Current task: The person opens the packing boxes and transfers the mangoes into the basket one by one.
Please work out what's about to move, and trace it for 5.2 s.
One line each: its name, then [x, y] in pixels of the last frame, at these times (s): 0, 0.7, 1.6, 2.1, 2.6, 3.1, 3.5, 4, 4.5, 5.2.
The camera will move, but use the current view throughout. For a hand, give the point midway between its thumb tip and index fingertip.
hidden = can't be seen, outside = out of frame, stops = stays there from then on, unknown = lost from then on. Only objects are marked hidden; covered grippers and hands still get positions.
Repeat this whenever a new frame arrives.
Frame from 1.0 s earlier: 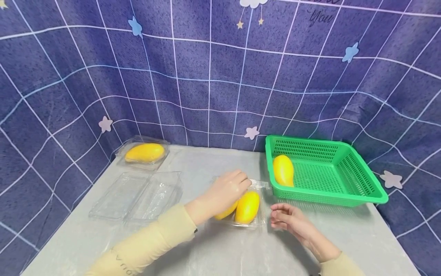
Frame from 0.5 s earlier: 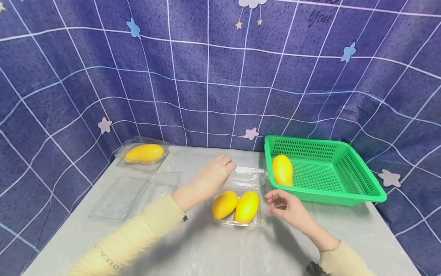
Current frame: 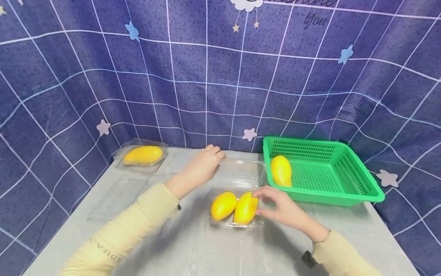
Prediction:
yellow mango: [246, 209] [246, 209] [245, 210] [245, 210] [245, 210] [245, 211] [245, 210] [246, 209] [247, 206] [253, 192]
left hand: [217, 162] [213, 154] [211, 151] [210, 154] stops
right hand: [250, 205] [241, 209] [241, 214] [239, 214] [238, 213] [238, 214] [238, 214] [241, 211] [243, 207] [248, 192]

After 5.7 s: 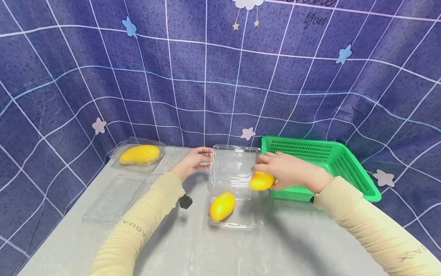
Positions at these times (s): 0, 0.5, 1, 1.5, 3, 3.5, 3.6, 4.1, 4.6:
yellow mango: [263, 180] [278, 175] [290, 175] [298, 177] [300, 183] [302, 183] [307, 185] stops
right hand: [257, 182] [270, 176] [286, 177] [293, 180] [296, 183] [295, 181] [295, 182] [289, 179] [285, 170]

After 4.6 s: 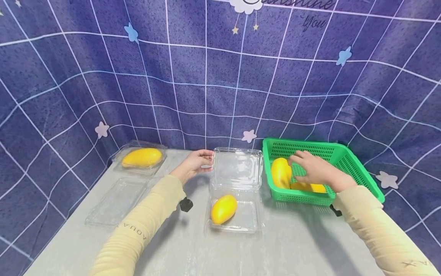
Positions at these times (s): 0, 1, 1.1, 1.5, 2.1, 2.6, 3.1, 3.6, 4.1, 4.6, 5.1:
right hand: [287, 172] [265, 172] [263, 174] [252, 180] [239, 194] [230, 206] [222, 214] [216, 215] [216, 216] [217, 215] [221, 210]

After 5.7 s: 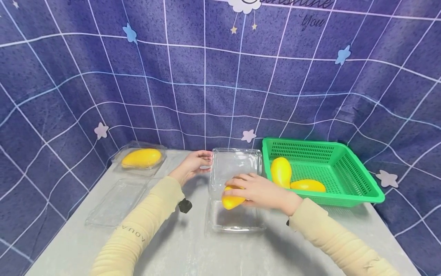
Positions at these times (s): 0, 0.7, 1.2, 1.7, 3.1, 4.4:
yellow mango: [236, 195] [254, 175] [273, 163] [286, 159] [303, 166] [303, 172]
right hand: [228, 199] [247, 178] [264, 167] [277, 163] [294, 169] [296, 172]

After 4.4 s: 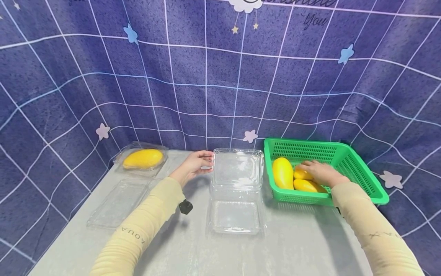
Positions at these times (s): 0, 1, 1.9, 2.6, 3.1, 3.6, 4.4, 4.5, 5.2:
right hand: [298, 173] [298, 173] [296, 164] [295, 166] [289, 179] [279, 195] [270, 217] [270, 220] [263, 233]

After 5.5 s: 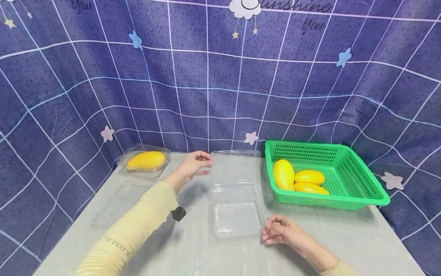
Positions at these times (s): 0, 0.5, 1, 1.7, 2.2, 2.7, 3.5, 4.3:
clear plastic clamshell box: [236, 192] [228, 182] [218, 171] [210, 167] [210, 167] [210, 170] [207, 173] [205, 173]
left hand: [207, 161] [200, 151] [187, 144] [176, 145] [173, 151] [173, 159] [167, 166] [159, 167]
right hand: [262, 227] [256, 209] [247, 189] [241, 176] [242, 170] [238, 170] [239, 167] [236, 160]

